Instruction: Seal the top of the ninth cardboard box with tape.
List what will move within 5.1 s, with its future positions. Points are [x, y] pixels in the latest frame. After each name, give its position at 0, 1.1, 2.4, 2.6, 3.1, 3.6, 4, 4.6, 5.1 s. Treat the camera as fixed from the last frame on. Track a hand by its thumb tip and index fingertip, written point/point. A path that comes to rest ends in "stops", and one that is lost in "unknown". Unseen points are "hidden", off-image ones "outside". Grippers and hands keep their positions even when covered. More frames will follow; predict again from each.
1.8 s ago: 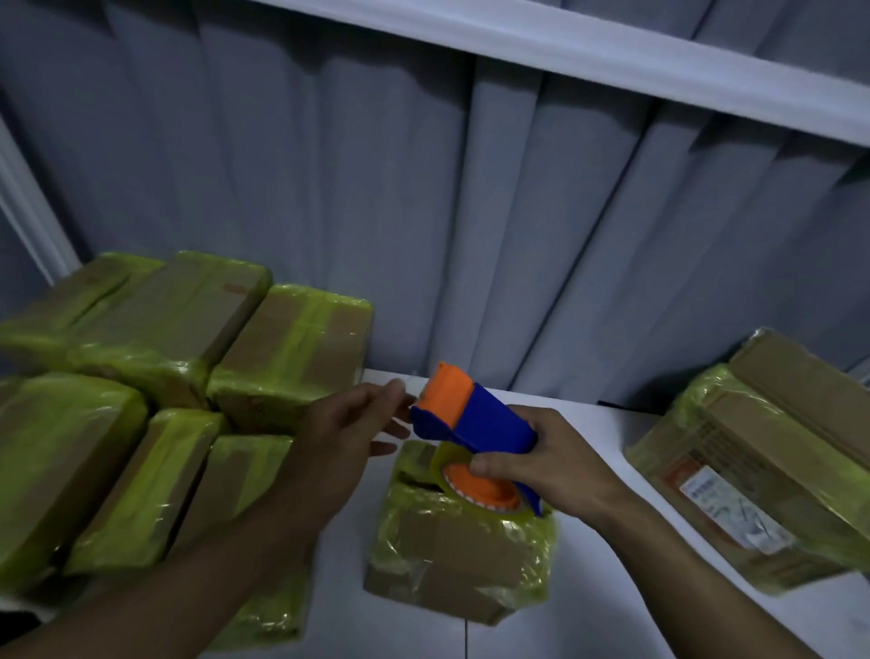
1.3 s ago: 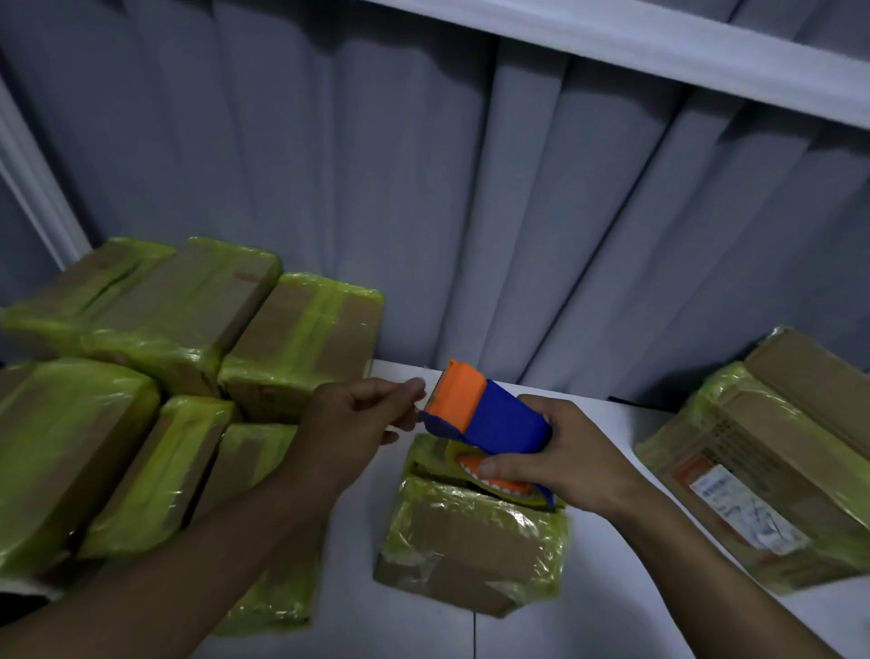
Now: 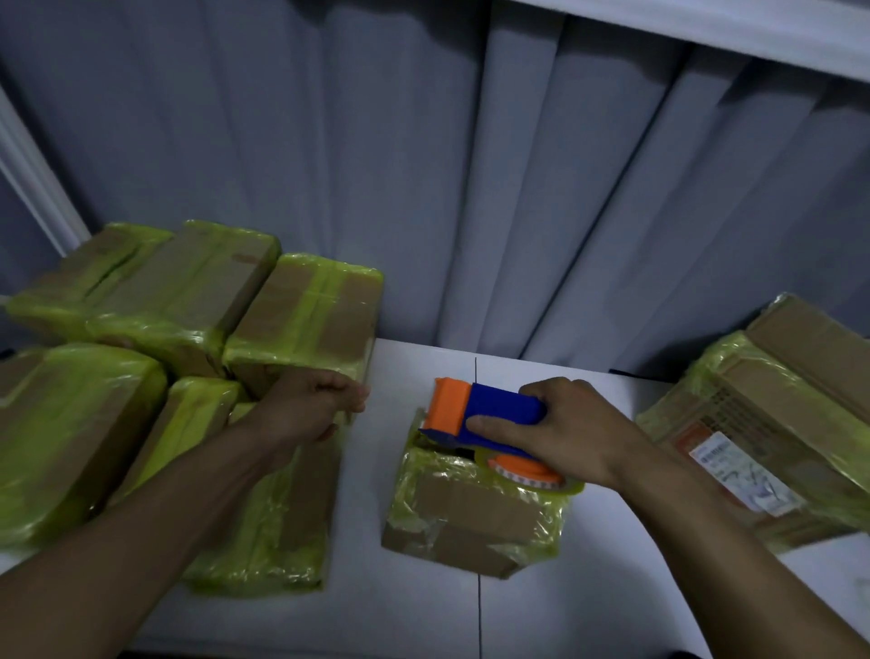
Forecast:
blue and orange tape dispenser: [496, 425] [504, 457] [505, 454] [504, 448] [506, 455] [531, 466] [499, 454] [505, 453] [526, 470]
small cardboard box with yellow tape: [473, 501] [473, 501] [477, 499] [480, 497] [483, 497] [489, 495] [460, 482] stops
left hand: [363, 388]/[366, 396] [392, 470]/[393, 480] [423, 438]/[442, 448] [425, 434]/[438, 433] [428, 433]/[442, 429] [426, 436]/[444, 436] [411, 417]/[404, 382] [437, 489]/[428, 424] [432, 479]/[418, 433]
right hand: [473, 415]/[513, 430] [473, 458]/[520, 451] [508, 433]/[535, 456] [504, 425]/[530, 456] [506, 431]/[521, 454] [510, 445]/[544, 465] [487, 420]/[513, 454] [513, 420]/[519, 455] [528, 432]/[555, 474]

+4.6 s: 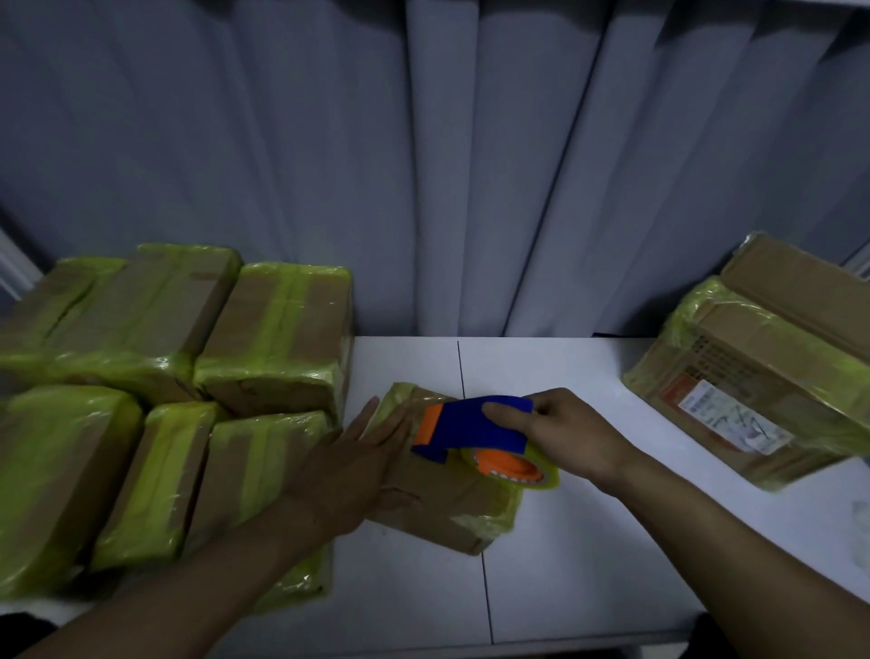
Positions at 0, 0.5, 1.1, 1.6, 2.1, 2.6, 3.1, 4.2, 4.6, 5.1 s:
blue and orange tape dispenser: [483, 435] [506, 448] [488, 437] [509, 442] [502, 448] [511, 456] [538, 465] [568, 522] [567, 530] [589, 554]
small cardboard box with yellow tape: [439, 473] [441, 473] [425, 456] [428, 455] [421, 448] [421, 447] [426, 444] [446, 441] [442, 450] [441, 447]
left hand: [420, 480]/[408, 416] [417, 470]/[400, 426] [437, 485]/[418, 418] [433, 484]/[414, 414] [414, 460]/[428, 399] [457, 499]/[442, 418] [454, 489]/[462, 405] [496, 506]/[494, 452] [490, 509]/[490, 446] [471, 510]/[484, 458]
right hand: [485, 401]/[499, 434] [503, 410]/[536, 448] [496, 389]/[509, 440] [509, 411]/[524, 443] [501, 425]/[522, 456] [513, 441]/[527, 465] [534, 443]/[540, 467] [568, 513]/[570, 524] [539, 494]/[580, 541] [564, 517]/[596, 560]

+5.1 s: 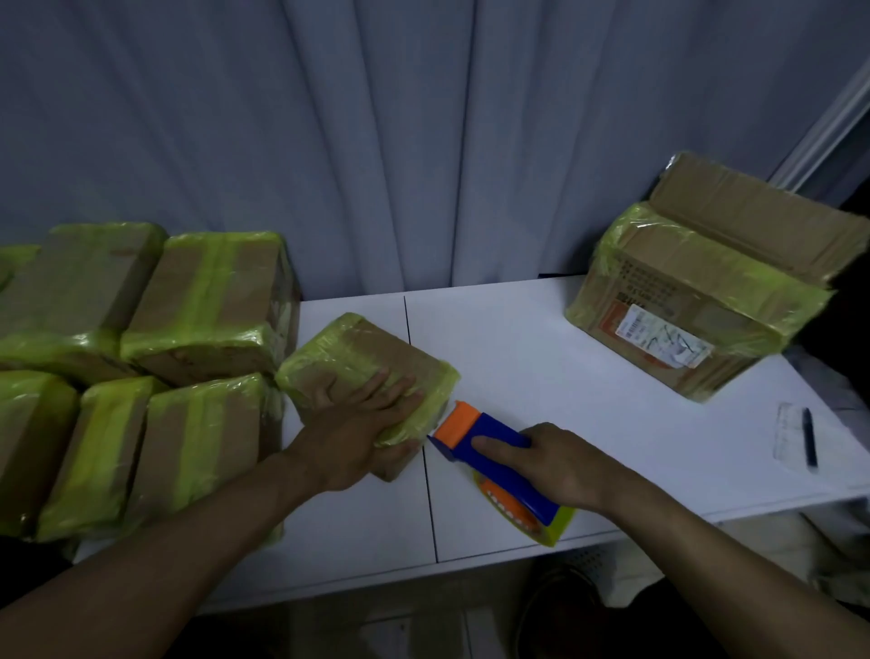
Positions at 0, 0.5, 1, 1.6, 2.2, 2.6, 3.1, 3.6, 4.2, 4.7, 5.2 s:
blue and orange tape dispenser: [500, 467] [541, 509] [494, 488] [469, 469] [496, 453] [523, 539] [452, 568] [441, 570] [403, 548] [343, 536] [347, 543]
small cardboard box with yellow tape: [367, 390] [369, 389] [367, 393] [361, 394] [359, 398] [347, 401] [357, 406] stops
left hand: [403, 445]/[414, 397] [405, 439]/[419, 391] [433, 425]/[418, 389] [406, 401]/[420, 398] [402, 437]/[400, 396] [331, 470]/[358, 423] [334, 504]/[361, 506] [350, 516]/[368, 510] [328, 512]/[335, 501] [255, 492]/[255, 482] [230, 491]/[223, 482]
right hand: [475, 437]/[511, 473] [516, 473]/[542, 511] [464, 457]/[501, 493] [438, 441]/[479, 465] [470, 418]/[510, 457] [499, 481]/[534, 522] [431, 611]/[472, 578] [425, 625]/[457, 577] [386, 609]/[427, 547] [324, 601]/[375, 521] [328, 593]/[377, 512]

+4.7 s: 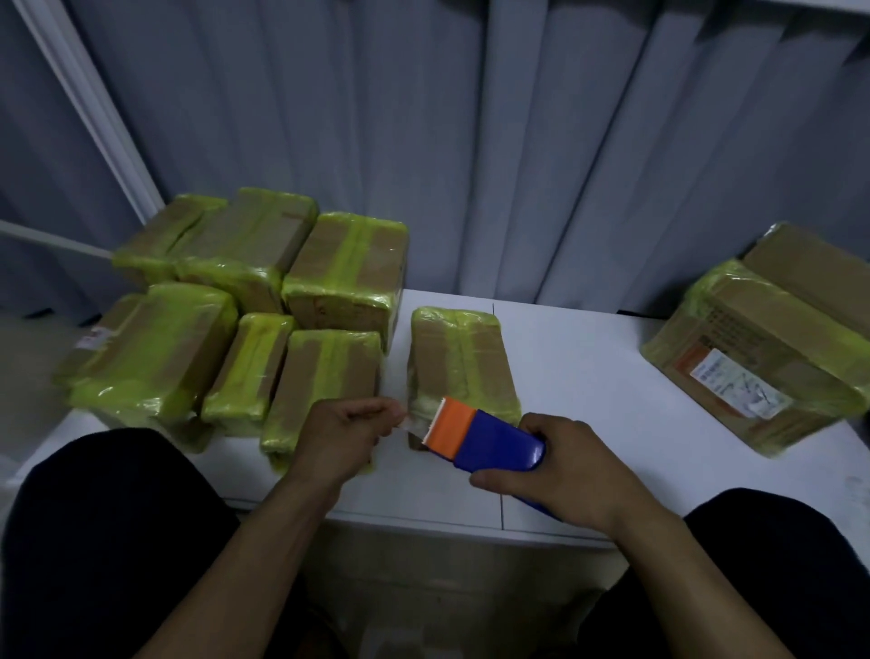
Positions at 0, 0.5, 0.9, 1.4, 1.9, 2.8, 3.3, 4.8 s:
blue and orange tape dispenser: [485, 444] [491, 448] [497, 431] [494, 422] [498, 424] [504, 427] [505, 425] [553, 456]
left hand: [401, 407]/[401, 400] [377, 404]/[374, 396] [386, 405]/[390, 406] [407, 412]/[412, 424] [415, 405]/[419, 398] [449, 417]/[452, 394] [433, 420]/[445, 397] [443, 428]/[448, 418]
right hand: [477, 480]/[503, 445] [481, 473]/[509, 435] [475, 449]/[521, 425] [475, 441]/[520, 407] [477, 445]/[524, 408] [482, 449]/[525, 413] [488, 444]/[526, 411] [529, 468]/[577, 446]

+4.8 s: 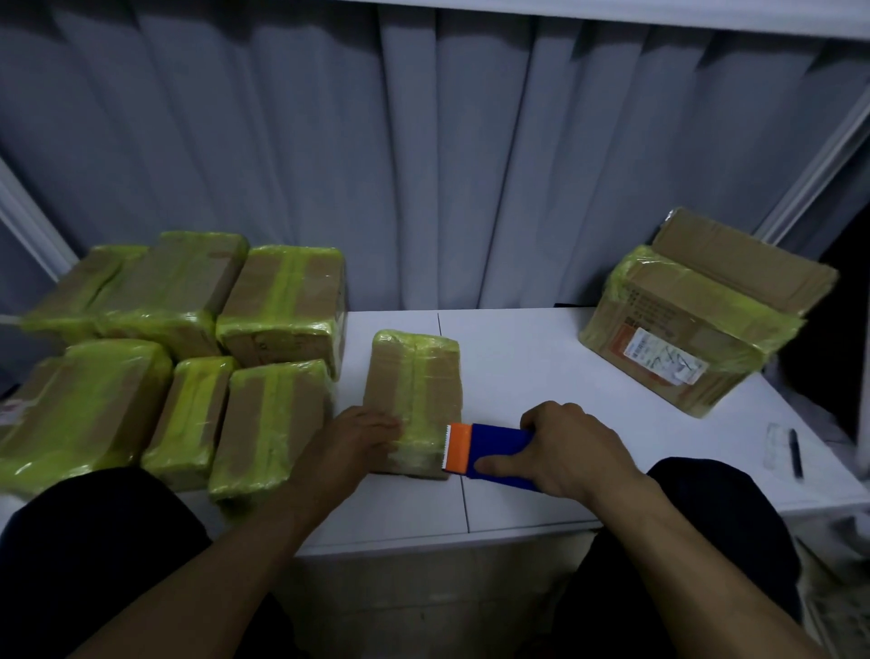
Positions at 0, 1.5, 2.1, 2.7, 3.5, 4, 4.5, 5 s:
blue and orange tape dispenser: [496, 452] [511, 463] [507, 466] [522, 473] [472, 464] [508, 447] [531, 438] [529, 445]
small cardboard box with yellow tape: [413, 402] [407, 399] [407, 392] [408, 391] [410, 383] [404, 381] [429, 403] [417, 400]
left hand: [392, 444]/[398, 433] [419, 452]/[419, 436] [413, 433]/[422, 434] [444, 451]/[417, 434] [444, 441]/[419, 435] [438, 442]/[413, 408] [406, 406]/[400, 394] [452, 460]/[442, 441]
right hand: [473, 468]/[518, 440] [487, 473]/[528, 446] [487, 475]/[526, 460] [499, 478]/[537, 462] [454, 466]/[496, 455] [489, 447]/[536, 450] [520, 426]/[544, 448] [519, 428]/[537, 443]

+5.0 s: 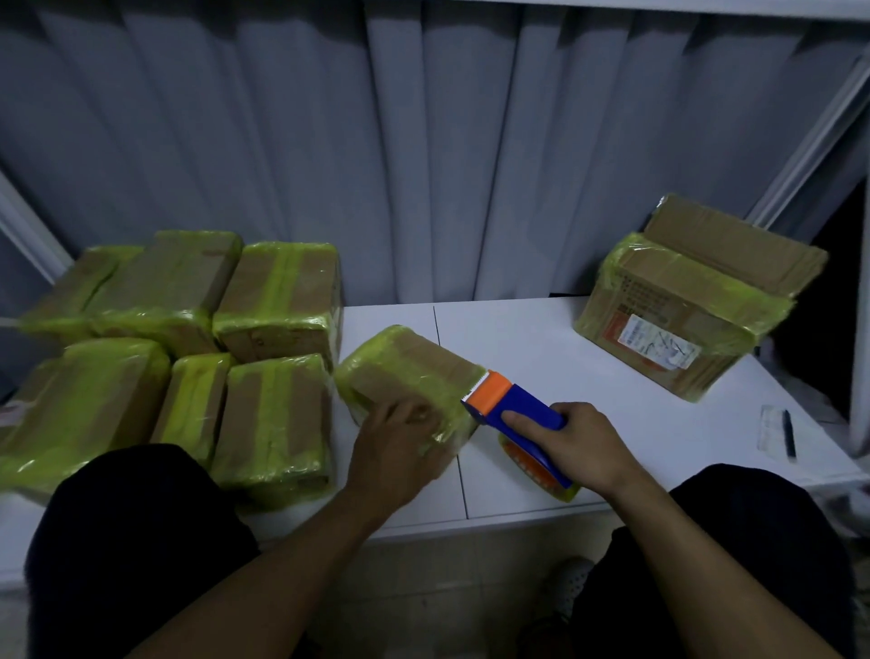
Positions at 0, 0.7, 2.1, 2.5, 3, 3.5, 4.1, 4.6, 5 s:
blue and orange tape dispenser: [522, 429] [498, 438] [468, 452] [451, 436] [447, 430] [468, 427] [494, 416] stops
left hand: [447, 447]/[438, 430] [411, 436]/[417, 418] [403, 426]/[409, 430] [365, 408]/[369, 414] [335, 411]/[336, 415] [333, 410]/[334, 422] [382, 430]/[392, 425] [401, 399]/[409, 391] [413, 408]/[414, 378]
right hand: [512, 413]/[530, 428] [489, 435]/[514, 451] [461, 458]/[478, 455] [446, 442]/[469, 441] [434, 433]/[463, 417] [443, 431]/[489, 413] [466, 422]/[511, 402] [470, 421]/[512, 402] [476, 421]/[515, 403]

